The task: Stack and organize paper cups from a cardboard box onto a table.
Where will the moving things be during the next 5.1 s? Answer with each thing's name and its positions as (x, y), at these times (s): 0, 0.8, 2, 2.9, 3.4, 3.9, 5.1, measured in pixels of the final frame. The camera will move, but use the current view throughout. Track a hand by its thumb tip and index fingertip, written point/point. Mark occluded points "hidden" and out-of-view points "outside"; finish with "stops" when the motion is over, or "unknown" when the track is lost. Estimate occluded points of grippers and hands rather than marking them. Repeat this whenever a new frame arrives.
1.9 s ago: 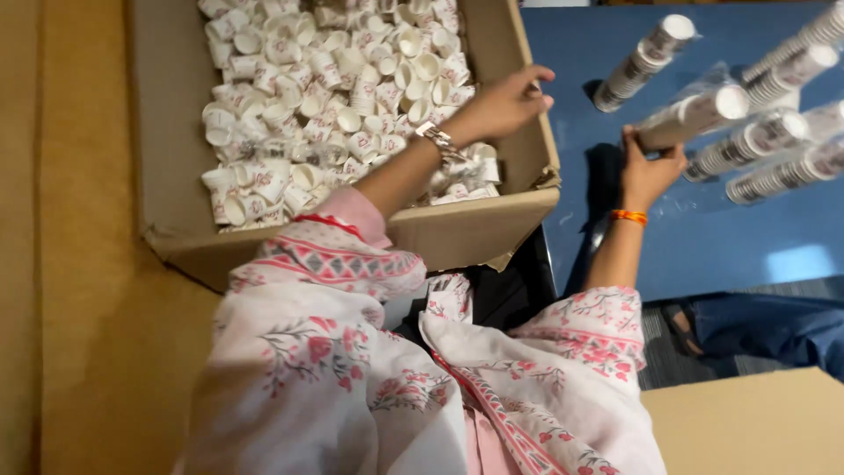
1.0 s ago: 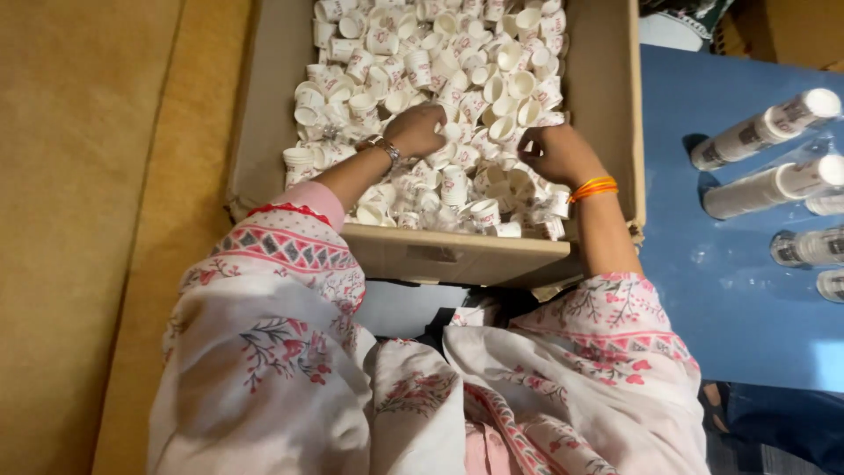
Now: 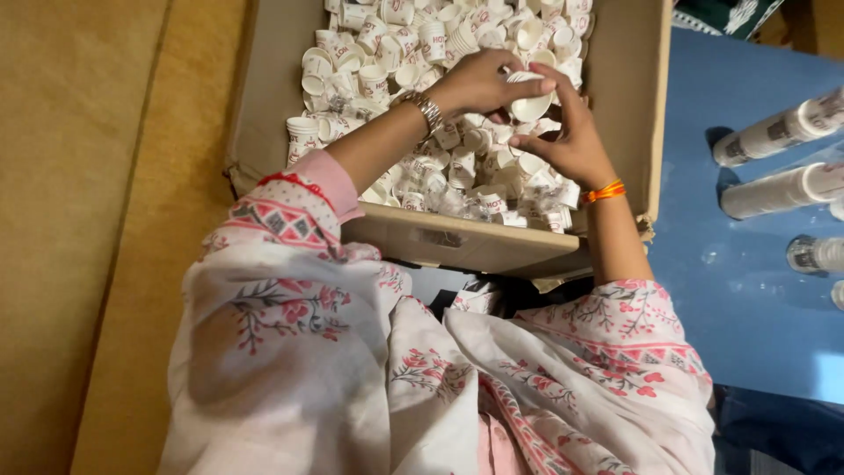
tall stack of white paper cups: (527, 96) (532, 132) (538, 122) (532, 109) (525, 113) (531, 114) (568, 107)
left hand: (549, 93)/(519, 74) (377, 135)/(369, 123) (408, 142)/(406, 134) (510, 84)/(498, 71) (417, 165)/(417, 154) (513, 132)/(513, 85) (541, 129)/(539, 104)
right hand: (509, 142)/(532, 68) (521, 147)/(531, 106) (530, 136)/(559, 101) (526, 131)/(537, 82) (521, 141)/(536, 96) (531, 145)/(548, 98) (566, 141)/(589, 98)

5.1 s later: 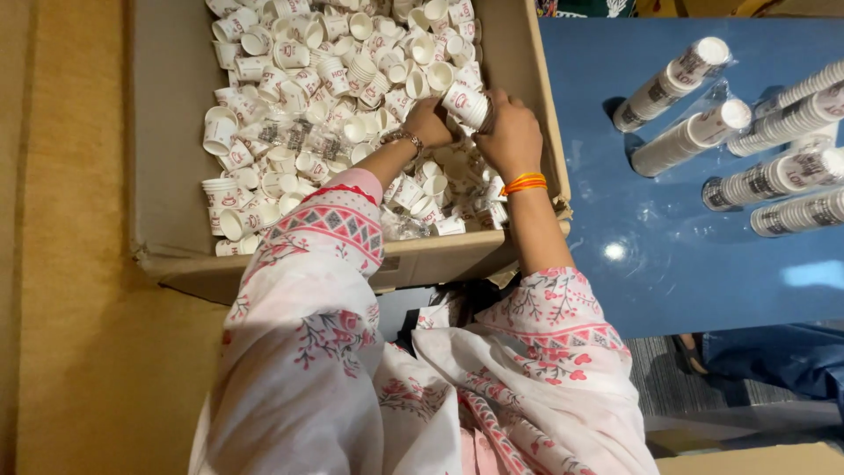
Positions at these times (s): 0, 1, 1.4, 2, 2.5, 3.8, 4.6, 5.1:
tall stack of white paper cups: (468, 106) (472, 108) (479, 103) (673, 189) (654, 203) stops
short stack of white paper cups: hidden hidden hidden hidden (449, 136) (551, 146) (673, 192) (673, 192)
short stack of white paper cups: hidden hidden hidden hidden hidden (433, 155) (437, 142) (433, 117)
left hand: (458, 130)/(451, 106) (440, 106)/(423, 119) (446, 203)/(434, 193) (445, 219)/(449, 192) (428, 136)/(439, 124) (453, 132)/(419, 132) (445, 108)/(423, 128) (425, 83)/(434, 94)
right hand: (479, 136)/(489, 93) (480, 147)/(492, 106) (482, 140)/(496, 100) (626, 190)/(682, 176) (610, 174)/(624, 164) (526, 159)/(562, 130) (520, 121)/(540, 94) (429, 140)/(434, 99)

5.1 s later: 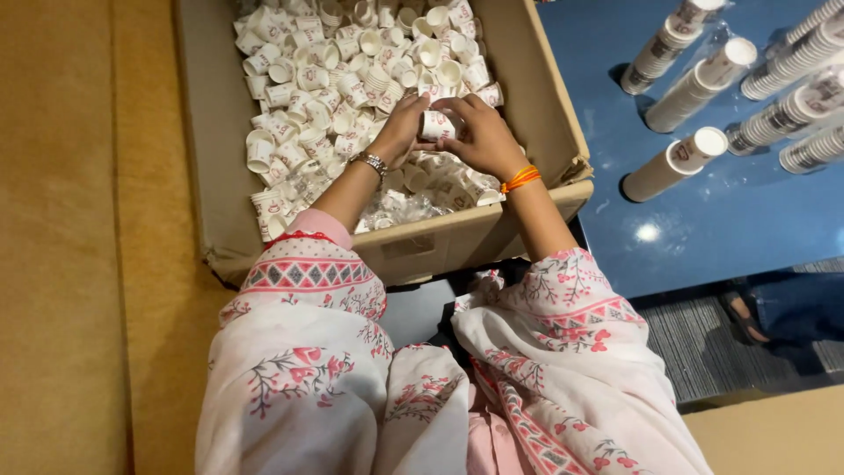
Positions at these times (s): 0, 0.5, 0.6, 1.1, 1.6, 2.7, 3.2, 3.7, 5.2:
short stack of white paper cups: (439, 125) (701, 141) (783, 129) (805, 95) (727, 124) (803, 105) hidden hidden hidden
left hand: (425, 95)/(437, 104) (429, 119)/(424, 114) (438, 119)/(430, 124) (442, 127)/(429, 129) (443, 130)/(432, 129) (443, 134)/(435, 133) (443, 147)/(439, 131) (441, 141)/(442, 145) (480, 108)/(490, 102)
right hand: (439, 147)/(436, 108) (694, 157)/(718, 120) (760, 144)/(801, 112) (755, 105)/(806, 83) (709, 115)/(779, 101) (802, 99)/outside (514, 161)/(513, 139) (506, 164)/(507, 138) (506, 174)/(498, 161)

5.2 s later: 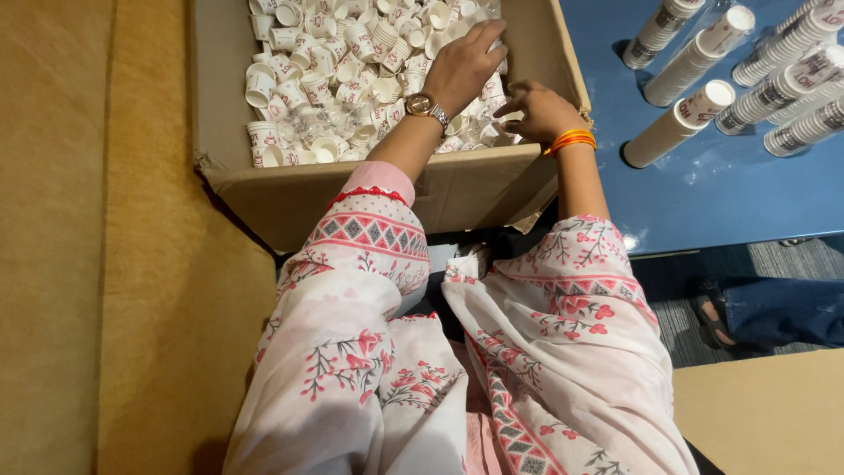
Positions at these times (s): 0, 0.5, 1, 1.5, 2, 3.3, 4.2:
tall stack of white paper cups: (677, 125) (677, 125) (677, 125) (677, 125) (677, 125) (680, 134) (677, 73)
clear plastic sleeve: (491, 37) (500, 58) (532, 59) (620, 139) (591, 125) (722, 101) (700, 89)
left hand: (489, 54)/(499, 50) (496, 56)/(502, 55) (527, 24)/(535, 5) (690, 52)/(707, 39) (687, 71)/(690, 71) (660, 128)/(666, 117) (607, 24)/(605, 26)
right hand: (503, 129)/(496, 116) (521, 137)/(505, 127) (527, 119)/(519, 103) (709, 71)/(701, 54) (695, 84)/(695, 83) (698, 139)/(702, 132) (619, 64)/(627, 55)

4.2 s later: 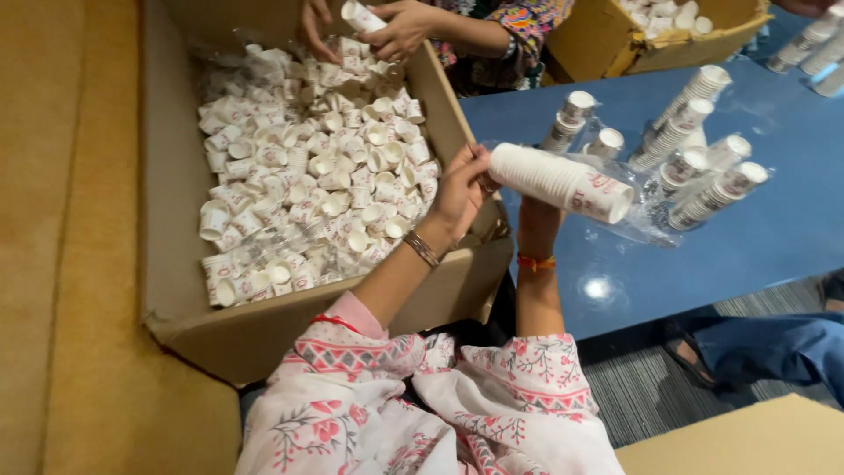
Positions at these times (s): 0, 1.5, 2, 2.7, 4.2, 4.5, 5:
tall stack of white paper cups: (559, 182) (392, 231) (399, 239) (583, 207) (575, 207) stops
clear plastic sleeve: (580, 193) (393, 236) (401, 244) (586, 208) (577, 206) stops
small bunch of nested paper cups: hidden hidden hidden hidden (311, 210) (319, 230) (322, 219)
left hand: (486, 157)/(487, 159) (361, 174)/(353, 176) (388, 187)/(390, 208) (382, 187)/(392, 195) (319, 215)/(320, 212) (319, 240)/(318, 231) (321, 236)/(322, 211)
right hand: (511, 180)/(516, 172) (374, 195)/(377, 187) (383, 197)/(375, 186) (543, 212)/(571, 216) (333, 169)/(326, 166) (338, 277)/(337, 264) (327, 232)/(313, 228)

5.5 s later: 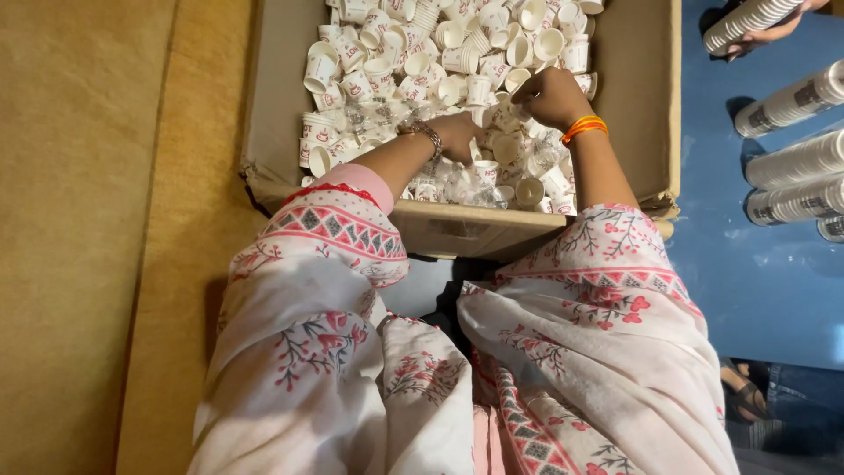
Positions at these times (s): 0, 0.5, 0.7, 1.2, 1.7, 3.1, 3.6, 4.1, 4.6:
small bunch of nested paper cups: (522, 106) (488, 90) (506, 80) (510, 79) (550, 83) (532, 84) (525, 71) (512, 93) (547, 74)
left hand: (466, 168)/(481, 143) (498, 105)/(470, 93) (521, 98)/(496, 60) (511, 104)/(511, 58) (474, 172)/(474, 148) (480, 123)/(471, 107) (500, 96)/(512, 43) (503, 126)/(516, 30) (487, 163)/(502, 133)
right hand: (526, 108)/(516, 98) (507, 89)/(498, 79) (528, 85)/(521, 77) (512, 74)/(524, 50) (539, 88)/(551, 66) (529, 92)/(531, 74) (538, 59)/(549, 42) (499, 99)/(493, 76) (531, 85)/(551, 57)

